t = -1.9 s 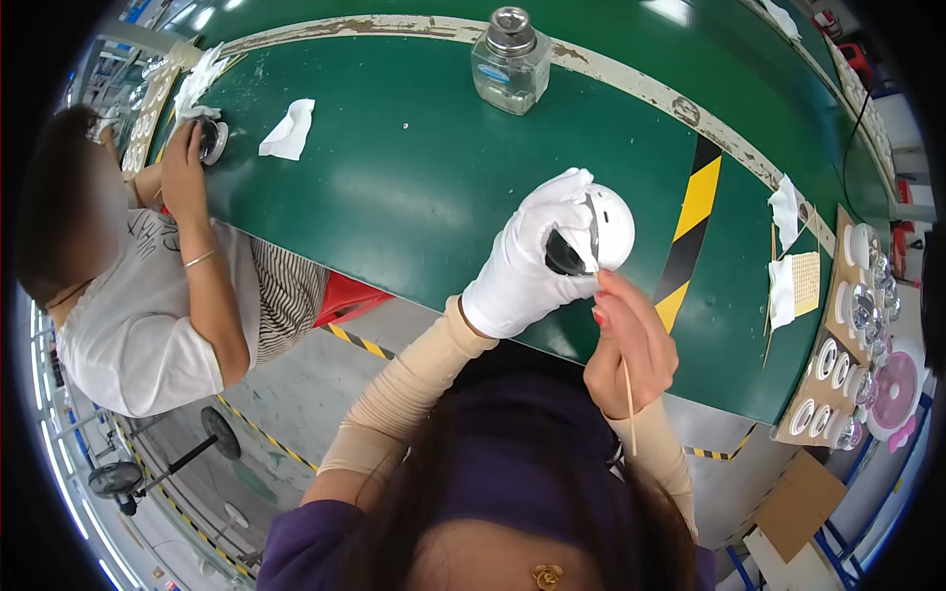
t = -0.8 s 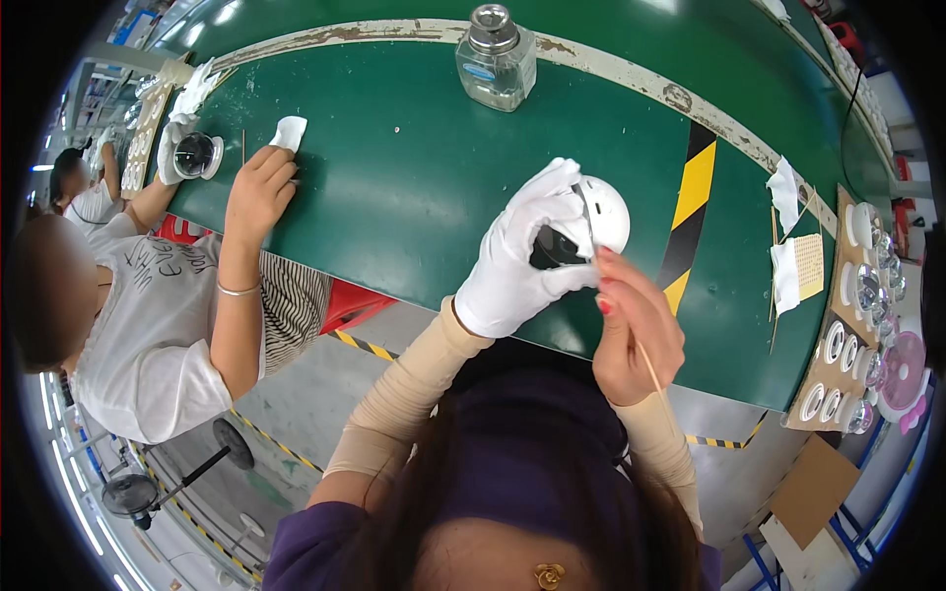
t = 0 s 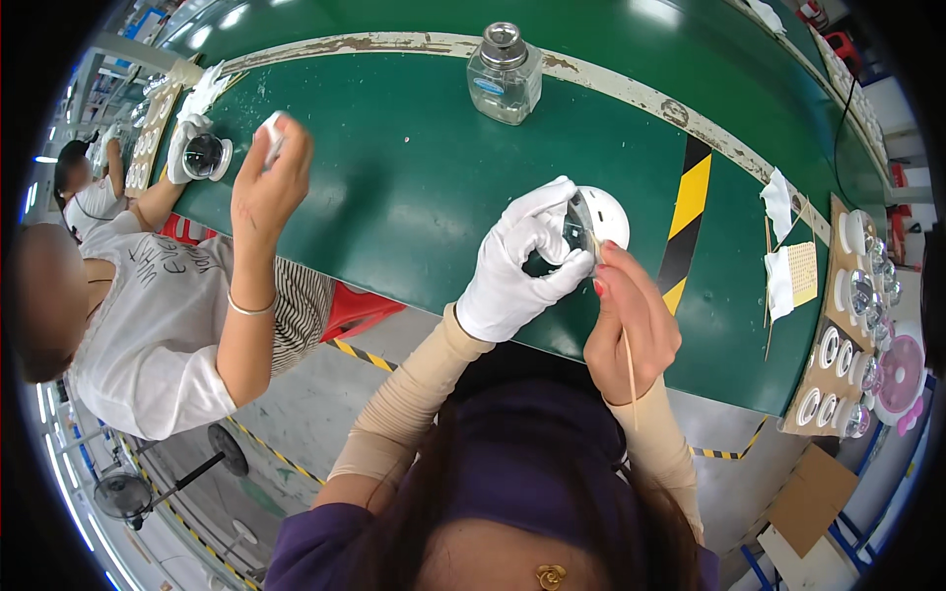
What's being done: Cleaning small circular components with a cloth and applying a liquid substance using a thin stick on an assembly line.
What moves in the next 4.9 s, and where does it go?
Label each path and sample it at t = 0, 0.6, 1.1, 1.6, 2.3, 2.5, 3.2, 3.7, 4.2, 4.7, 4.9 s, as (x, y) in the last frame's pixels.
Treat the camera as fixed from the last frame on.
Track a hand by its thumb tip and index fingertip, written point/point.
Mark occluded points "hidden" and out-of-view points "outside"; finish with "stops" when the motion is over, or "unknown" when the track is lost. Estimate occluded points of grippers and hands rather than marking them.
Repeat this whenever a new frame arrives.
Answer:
thin wooden stick: (624, 334) (630, 295) (667, 320) (663, 332) (658, 331) (655, 335) (653, 345) (647, 343) (654, 356) (656, 342) (650, 340)
white wiping cloth: (554, 248) (570, 248) (579, 241) (582, 237) (579, 240) (581, 241) stops
left hand: (581, 260)/(549, 252) (604, 275)/(568, 230) (610, 278)/(579, 230) stops
right hand: (613, 279)/(608, 271) (603, 254)/(606, 241) (621, 260)/(617, 247) (624, 266)/(620, 257) (623, 267)/(621, 256) (623, 270)/(620, 259) (622, 269)/(614, 254) (621, 268)/(615, 254) (620, 278)/(617, 261) (615, 267)/(613, 250) (613, 267)/(610, 251)

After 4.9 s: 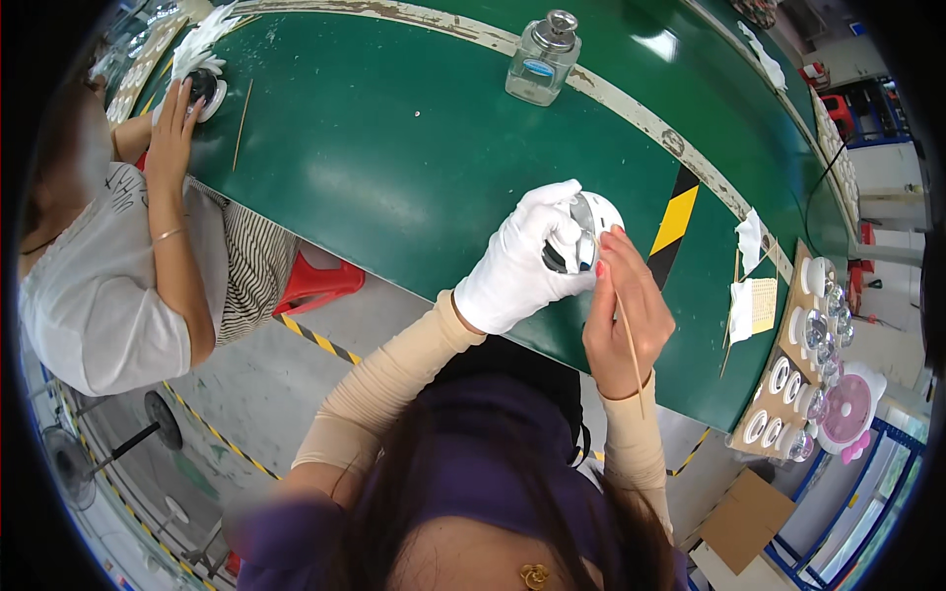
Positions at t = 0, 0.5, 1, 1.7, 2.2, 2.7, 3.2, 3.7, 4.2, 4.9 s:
thin wooden stick: (630, 334) (624, 291) (638, 337) (618, 343) (649, 284) (655, 267) (653, 264) (649, 267) (670, 257) (569, 59)
white wiping cloth: (566, 241) (565, 241) (571, 251) (565, 250) (576, 236) (563, 234) (550, 171) (533, 101) (512, 34) outside
left hand: (589, 273)/(568, 229) (588, 270)/(567, 232) (591, 284)/(569, 238) (584, 278)/(565, 238) (578, 244)/(582, 227) (580, 241)/(579, 211) (576, 203)/(574, 190) (578, 224)/(578, 211) (521, 17)/(534, 24) (483, 107)/(490, 94)
right hand: (602, 262)/(603, 246) (600, 235)/(602, 215) (605, 265)/(607, 246) (596, 276)/(598, 259) (620, 222)/(612, 195) (623, 208)/(591, 191) (620, 208)/(589, 195) (615, 208)/(585, 195) (643, 194)/(626, 174) (560, 15)/(564, 6)

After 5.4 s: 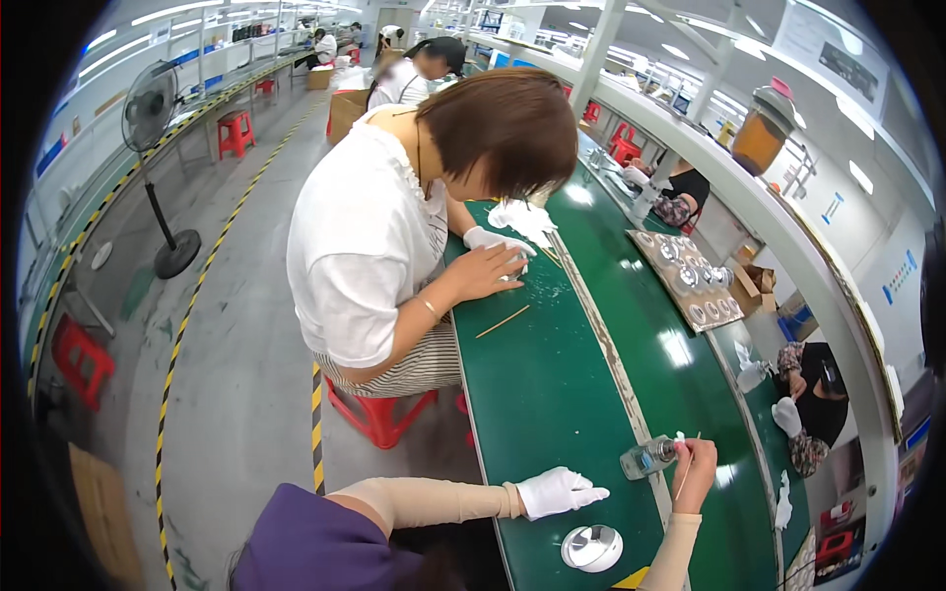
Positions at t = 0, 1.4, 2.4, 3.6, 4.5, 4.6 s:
thin wooden stick: (686, 470) (674, 474) (604, 572) (626, 554) (683, 467) (679, 467)
white wiping cloth: (678, 442) (674, 445) (607, 534) (621, 518) (674, 445) (671, 445)
left hand: (603, 493)/(576, 504) (590, 467)/(569, 489) (583, 578)/(616, 520) (584, 575)/(614, 529) (570, 570)/(615, 520) (570, 568)/(614, 517)
right hand: (678, 448)/(682, 448) (678, 451)/(682, 451) (597, 544)/(604, 544) (614, 530)/(617, 533) (681, 449)/(688, 448) (676, 447)/(684, 446)

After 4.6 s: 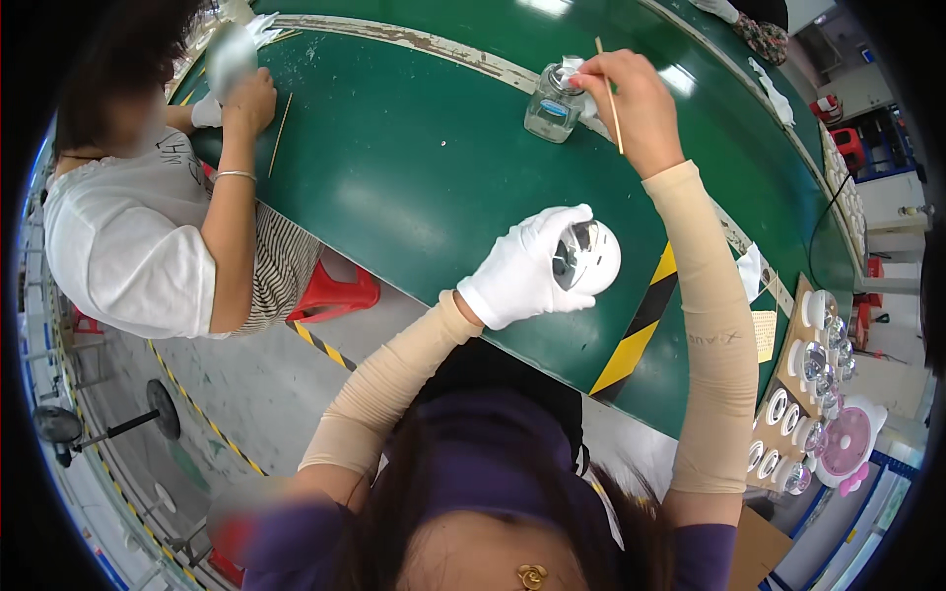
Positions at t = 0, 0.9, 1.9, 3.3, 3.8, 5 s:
white round device with clear dome: (587, 257) (578, 246) (574, 237) (578, 248) (573, 255) (583, 249)
thin wooden stick: (610, 96) (612, 192) (608, 259) (619, 199) (606, 224) (633, 267)
white wiping cloth: (573, 74) (574, 223) (570, 239) (583, 222) (573, 249) (594, 247)
left hand: (583, 301)/(581, 207) (587, 296)/(582, 197) (589, 272)/(572, 197) (592, 286)/(574, 204) (594, 285)/(582, 214) (601, 280)/(563, 200)
right hand: (582, 73)/(593, 65) (589, 227)/(595, 216) (578, 239)/(583, 236) (597, 222)/(605, 218) (583, 252)/(584, 243) (594, 269)/(602, 254)

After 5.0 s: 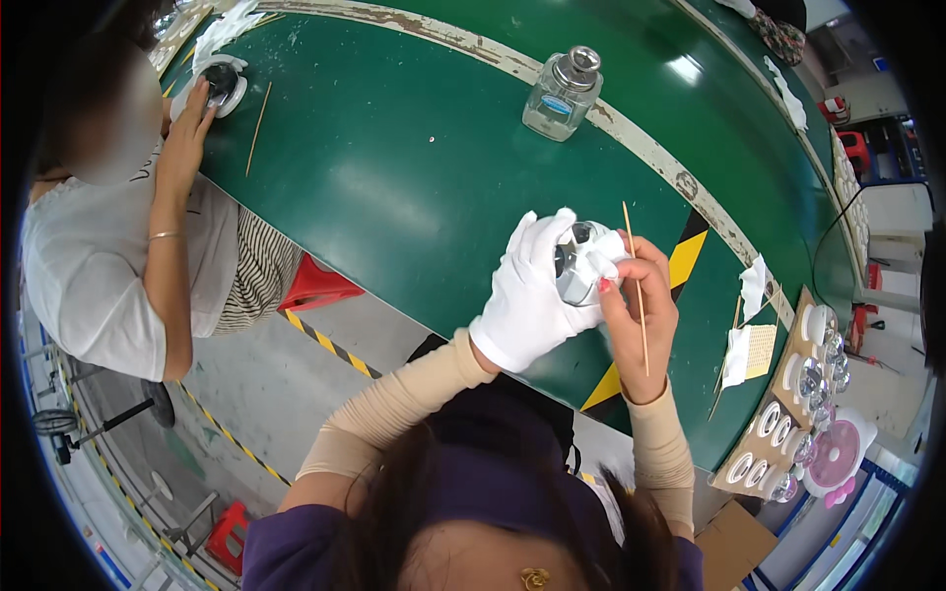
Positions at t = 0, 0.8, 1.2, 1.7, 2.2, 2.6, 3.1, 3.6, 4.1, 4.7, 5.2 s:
thin wooden stick: (637, 287) (636, 283) (641, 277) (666, 227) (637, 193) (601, 67) (639, 183) (638, 225) (634, 264) (620, 307) hidden
white wiping cloth: (596, 262) (616, 257) (619, 253) (618, 209) (614, 195) (576, 60) (612, 153) (583, 274) (602, 252) (582, 278) (594, 282)
left hand: (601, 295)/(564, 209) (604, 287)/(592, 212) (611, 292)/(593, 213) (599, 301)/(584, 205) (594, 294)/(564, 176) (588, 293)/(589, 199) (591, 303)/(589, 197) (592, 294)/(584, 213) (598, 293)/(592, 213) (597, 302)/(593, 207) (594, 302)/(588, 214)
right hand: (595, 286)/(604, 270) (609, 276)/(615, 252) (609, 266)/(614, 245) (676, 213)/(677, 189) (628, 205)/(636, 195) (588, 66)/(594, 58) (635, 180)/(630, 171) (592, 290)/(595, 289) (602, 270)/(612, 265) (598, 287)/(601, 288) (602, 291)/(612, 290)

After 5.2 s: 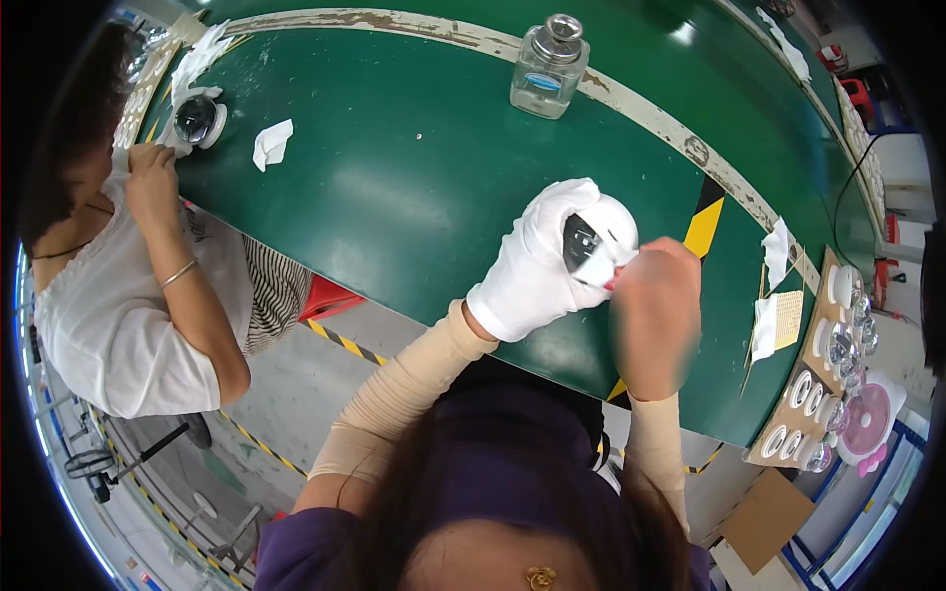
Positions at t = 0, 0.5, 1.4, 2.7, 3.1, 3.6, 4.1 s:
white round device with clear dome: (599, 238) (583, 250) (586, 228) (579, 243) (581, 243) (586, 235) (588, 230)
thin wooden stick: hidden hidden hidden (624, 183) (638, 234) (643, 209) (674, 206)
white wiping cloth: (599, 267) (593, 230) (613, 264) (595, 215) (596, 227) (596, 191) (634, 170)
left hand: (606, 285)/(587, 193) (606, 286)/(582, 193) (599, 279)/(587, 181) (602, 275)/(596, 188) (600, 280)/(588, 183) (601, 276)/(592, 187) (591, 274)/(585, 178)
right hand: (612, 274)/(622, 272) (588, 246)/(596, 244) (608, 261)/(616, 251) (576, 209)/(612, 177) (597, 251)/(605, 199) (604, 204)/(606, 197) (640, 183)/(645, 173)

